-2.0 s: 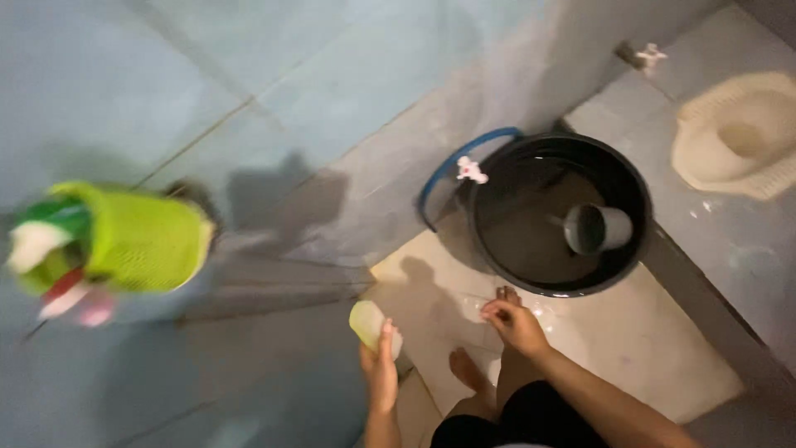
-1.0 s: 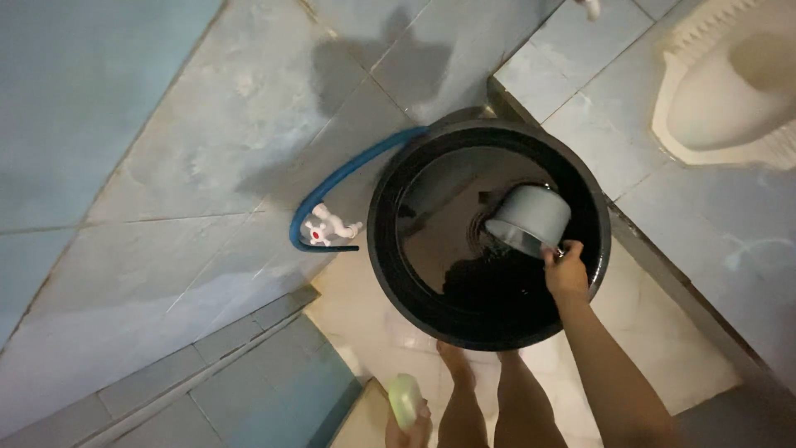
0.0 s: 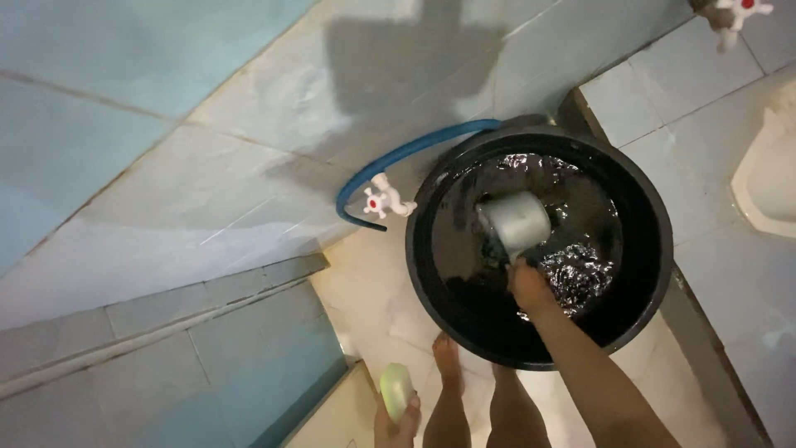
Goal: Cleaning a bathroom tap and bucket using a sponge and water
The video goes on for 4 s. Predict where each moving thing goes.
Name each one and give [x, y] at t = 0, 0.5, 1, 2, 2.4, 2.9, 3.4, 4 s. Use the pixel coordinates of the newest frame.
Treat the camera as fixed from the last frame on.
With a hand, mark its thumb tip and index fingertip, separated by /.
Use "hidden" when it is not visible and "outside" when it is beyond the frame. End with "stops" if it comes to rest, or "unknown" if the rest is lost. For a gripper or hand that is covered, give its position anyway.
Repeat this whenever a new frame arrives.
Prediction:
lime green scrub brush: [397, 391] [392, 374] [376, 377] [347, 382] [355, 368] [374, 360] [383, 352] [386, 349]
gray plastic water dipper: [515, 224] [458, 323] [340, 430] [404, 388] [465, 436] outside [571, 351] [582, 258]
left hand: [415, 398]/[408, 387] [371, 360]/[393, 351] [365, 374]/[381, 360] [353, 382]/[335, 370] [364, 369]/[348, 357] [384, 357]/[369, 342] [392, 351]/[379, 336] [395, 349]/[381, 334]
right hand: [511, 264]/[518, 269] [480, 382]/[489, 375] [434, 437]/[422, 431] [443, 438]/[427, 435] outside outside [564, 409]/[537, 401] [555, 292]/[560, 296]

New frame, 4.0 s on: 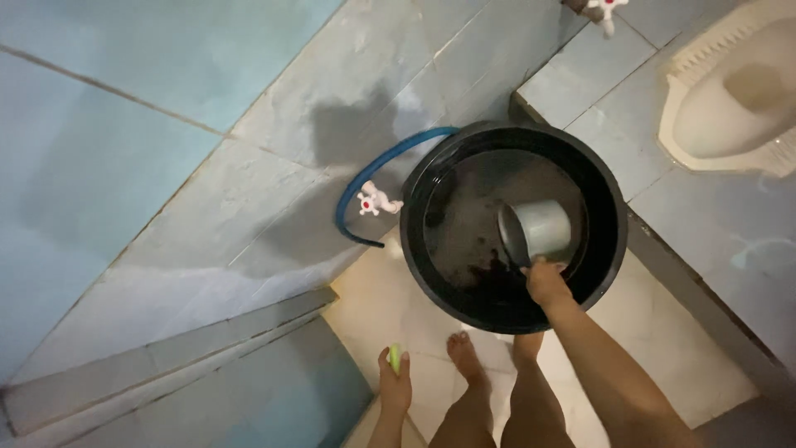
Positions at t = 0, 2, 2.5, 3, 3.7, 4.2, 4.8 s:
lime green scrub brush: [396, 358] hidden hidden [444, 314] [495, 255] [497, 258] [502, 287]
gray plastic water dipper: [535, 231] [541, 241] [548, 210] outside outside outside outside
right hand: [527, 271]/[533, 274] [532, 282]/[536, 279] [555, 252]/[536, 263] [714, 42]/[701, 71] outside outside outside/[665, 20]

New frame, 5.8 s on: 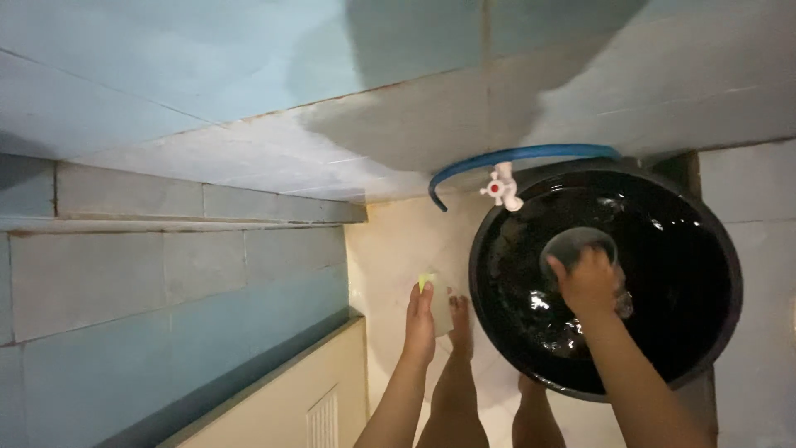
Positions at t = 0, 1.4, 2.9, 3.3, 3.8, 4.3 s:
lime green scrub brush: [434, 302] [467, 204] [470, 214] [465, 204] [410, 210] [481, 218]
gray plastic water dipper: [580, 258] [533, 267] stops
white tap with red dot: [501, 188] [475, 169] [485, 172] [483, 172] [486, 177] [493, 176]
left hand: [427, 283]/[428, 281] [479, 223]/[469, 197] [474, 225]/[473, 202] [473, 221]/[471, 200] [415, 214]/[405, 205] [466, 203]/[485, 203]
right hand: [546, 259]/[585, 250] [495, 178]/[500, 186] [498, 165]/[500, 174] [497, 167]/[498, 181] [502, 169]/[505, 179] [510, 166]/[511, 178]

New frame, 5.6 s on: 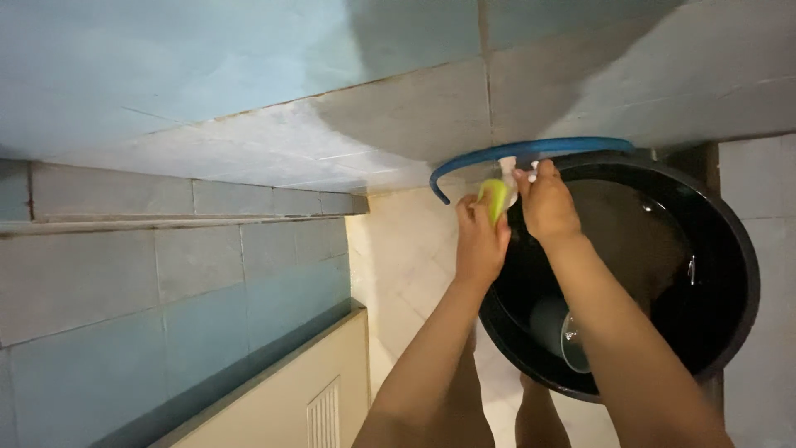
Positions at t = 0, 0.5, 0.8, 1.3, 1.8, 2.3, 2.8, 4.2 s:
lime green scrub brush: [494, 200] [510, 183] [504, 187] [467, 217] [488, 186] [495, 171] [507, 257] [490, 221]
white tap with red dot: [512, 175] [535, 175] [531, 177] [518, 186] [512, 180] [512, 185] [512, 185] [478, 189]
left hand: [499, 216]/[481, 190] [519, 202]/[509, 173] [514, 204]/[505, 175] [477, 231]/[464, 209] [493, 206]/[487, 176] [493, 196]/[502, 167] [491, 238]/[510, 247] [474, 202]/[478, 191]
right hand: [520, 174]/[537, 179] [548, 178]/[537, 180] [552, 182]/[539, 174] [538, 183]/[534, 178] [499, 195]/[510, 175] [519, 212]/[529, 192] [522, 262]/[523, 231] [474, 227]/[509, 215]

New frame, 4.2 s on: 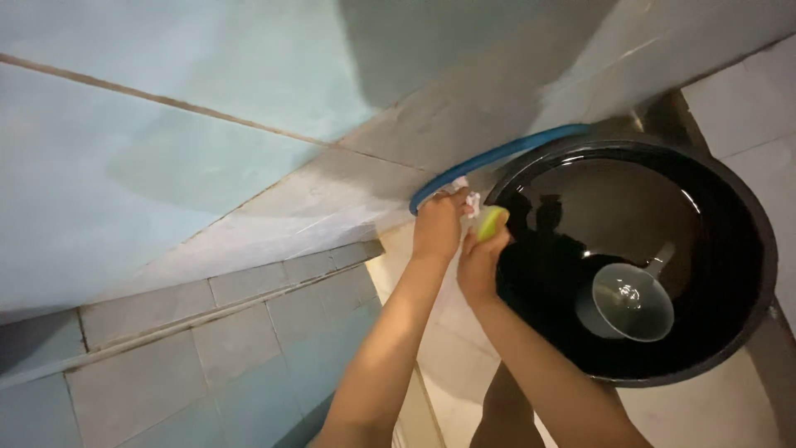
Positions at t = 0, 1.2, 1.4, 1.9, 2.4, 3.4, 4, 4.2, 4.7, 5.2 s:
lime green scrub brush: [489, 225] [485, 272] [468, 259] [478, 236] [462, 231] [455, 222] [451, 216] [453, 217] [428, 221] [408, 282]
white tap with red dot: [465, 197] [472, 200] [472, 200] [464, 198] [460, 199] [459, 203] [457, 201] [455, 203] [459, 207] [465, 214]
left hand: [466, 210]/[470, 198] [465, 251]/[489, 252] [458, 245]/[464, 237] [484, 249]/[452, 224] [480, 243]/[441, 224] [482, 235]/[450, 216] [475, 231]/[442, 217] [478, 230]/[453, 209] [455, 236]/[419, 223] [411, 285]/[391, 271]
right hand: [474, 234]/[507, 217] [495, 256]/[477, 267] [494, 249]/[486, 261] [460, 205]/[463, 194] [457, 202]/[461, 194] [458, 208]/[461, 198] [457, 204]/[458, 196] [456, 204]/[457, 196] [463, 197]/[463, 195] [486, 192]/[483, 193]

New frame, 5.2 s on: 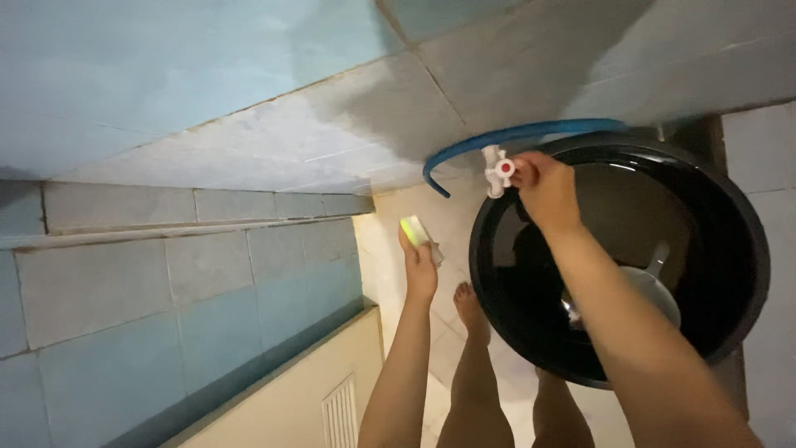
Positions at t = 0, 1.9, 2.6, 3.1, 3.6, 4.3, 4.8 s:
lime green scrub brush: [419, 238] [423, 272] [441, 276] [412, 287] [381, 298] [586, 365] outside
gray plastic water dipper: [641, 300] [644, 260] [444, 296] [407, 290] [450, 310] [732, 417] outside
white tap with red dot: [498, 171] [575, 183] stops
left hand: [422, 241]/[403, 224] [419, 281]/[426, 256] [436, 263]/[444, 265] [420, 261]/[417, 258] [382, 289]/[382, 285] [584, 365]/[583, 328] outside/[756, 436]
right hand: [519, 155]/[516, 156] [653, 342]/[637, 304] [471, 354]/[485, 358] [461, 342]/[466, 335] [474, 353]/[483, 337] [581, 391]/[583, 367] outside

